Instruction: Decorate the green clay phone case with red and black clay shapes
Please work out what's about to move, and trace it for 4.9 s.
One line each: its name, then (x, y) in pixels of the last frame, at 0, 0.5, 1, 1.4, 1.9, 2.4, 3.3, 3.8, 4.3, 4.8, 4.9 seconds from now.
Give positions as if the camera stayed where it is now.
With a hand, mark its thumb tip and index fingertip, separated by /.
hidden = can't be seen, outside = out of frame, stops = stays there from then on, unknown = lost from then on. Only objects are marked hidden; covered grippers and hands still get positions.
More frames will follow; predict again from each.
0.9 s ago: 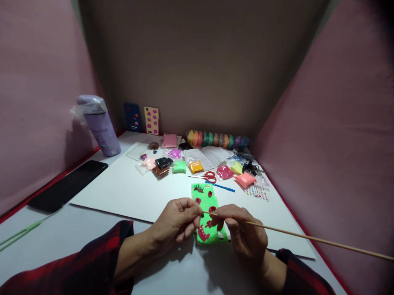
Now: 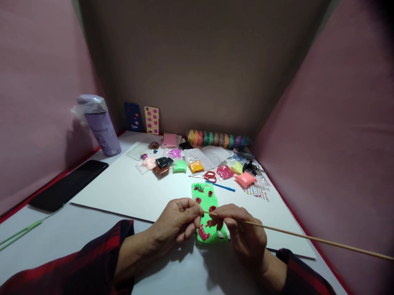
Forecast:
long wooden stick: (299, 235) (298, 237) (299, 235) (298, 200) (278, 192) (274, 191) stops
left hand: (204, 204)/(200, 216) (204, 205)/(199, 216) (203, 203)/(200, 213) (199, 202)/(198, 206) (195, 205)/(197, 209) (195, 206)/(197, 210) (195, 206)/(197, 211) (195, 206)/(198, 211) (195, 204)/(198, 209) stops
right hand: (226, 222)/(217, 215) (226, 222)/(217, 215) (226, 221)/(218, 216) (227, 206)/(219, 209) (219, 203)/(215, 210) (216, 204)/(212, 210) stops

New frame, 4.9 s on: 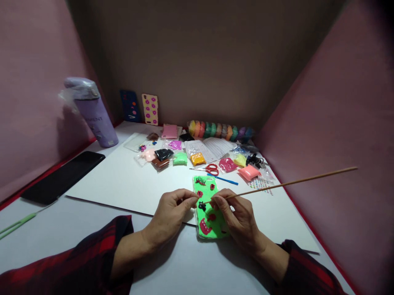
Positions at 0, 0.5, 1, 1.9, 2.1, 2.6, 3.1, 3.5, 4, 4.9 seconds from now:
long wooden stick: (281, 185) (243, 220) (196, 263) (195, 267) (197, 267) (218, 264) (215, 264) (221, 267) (225, 259) (273, 247)
left hand: (198, 197)/(201, 201) (201, 195)/(197, 203) (206, 198)/(199, 210) (206, 200)/(200, 210) (207, 203)/(201, 211) (203, 197)/(198, 206) (209, 207)/(202, 213) (211, 207)/(205, 214) (210, 206)/(200, 210) (206, 201)/(198, 208)
right hand: (218, 198)/(214, 205) (234, 195)/(225, 197) (209, 211)/(204, 211) (208, 210)/(205, 212) (208, 210)/(206, 212) (219, 211)/(216, 212) (215, 209)/(212, 208) (214, 210)/(208, 209) (220, 204)/(215, 199) (229, 208)/(223, 204)

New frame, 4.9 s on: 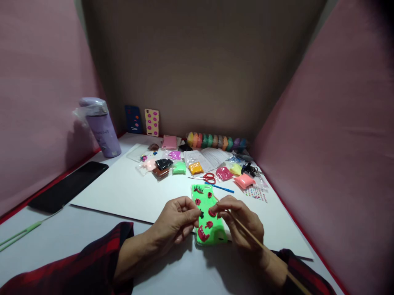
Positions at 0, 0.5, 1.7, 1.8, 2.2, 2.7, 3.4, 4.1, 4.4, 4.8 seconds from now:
long wooden stick: (262, 246) (294, 229) (291, 238) (291, 237) (291, 239) (291, 240) stops
left hand: (203, 206)/(196, 214) (203, 205)/(197, 217) (202, 201)/(194, 216) (200, 199)/(195, 216) (204, 206)/(196, 218) (204, 204)/(200, 221) stops
right hand: (224, 213)/(218, 208) (222, 219)/(214, 218) (220, 221)/(211, 219) (219, 221)/(211, 220) (219, 222)/(210, 220) (218, 224)/(208, 219) stops

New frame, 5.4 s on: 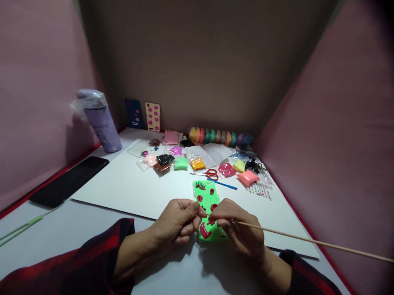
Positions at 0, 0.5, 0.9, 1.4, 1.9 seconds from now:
long wooden stick: (299, 238) (298, 198) (279, 190) stops
left hand: (202, 200)/(203, 217) (197, 201)/(198, 209) (195, 209)/(197, 215) stops
right hand: (220, 220)/(211, 219) (218, 205)/(213, 208) (215, 203)/(212, 209) stops

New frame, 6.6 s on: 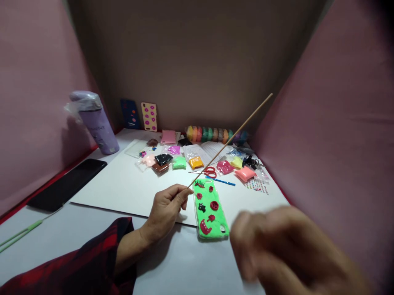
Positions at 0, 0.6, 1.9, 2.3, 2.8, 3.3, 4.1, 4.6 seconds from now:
long wooden stick: (229, 142) (278, 176) (167, 218) (171, 201) (181, 180) stops
blue sculpting tool: (221, 181) (221, 181) (221, 181) (221, 177) (233, 175) (233, 191) (225, 225) (215, 219)
left hand: (190, 189)/(193, 196) (198, 204)/(202, 208) (180, 199)/(194, 191) (172, 197)/(183, 198) (170, 188)/(178, 181) (199, 196)/(203, 196) (191, 199)/(195, 201) (193, 203)/(195, 207)
right hand: (232, 220)/(230, 209) (217, 190)/(212, 199) (230, 175)/(225, 176) (235, 185)/(231, 189) (235, 183)/(233, 186) (229, 202)/(225, 197) (215, 221)/(212, 221) (210, 219)/(209, 216)

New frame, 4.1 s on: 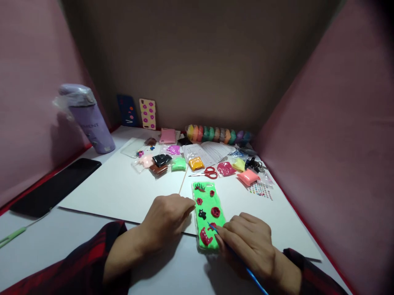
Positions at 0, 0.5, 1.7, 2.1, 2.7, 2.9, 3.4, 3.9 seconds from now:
blue sculpting tool: (237, 256) (225, 244) (217, 235) (217, 237) stops
left hand: (191, 206)/(196, 209) (193, 211)/(196, 214) (194, 214)/(194, 219) stops
right hand: (218, 232)/(215, 233) (212, 229)/(210, 226) (210, 226)/(206, 222) (208, 226)/(206, 223) (210, 226)/(206, 222) stops

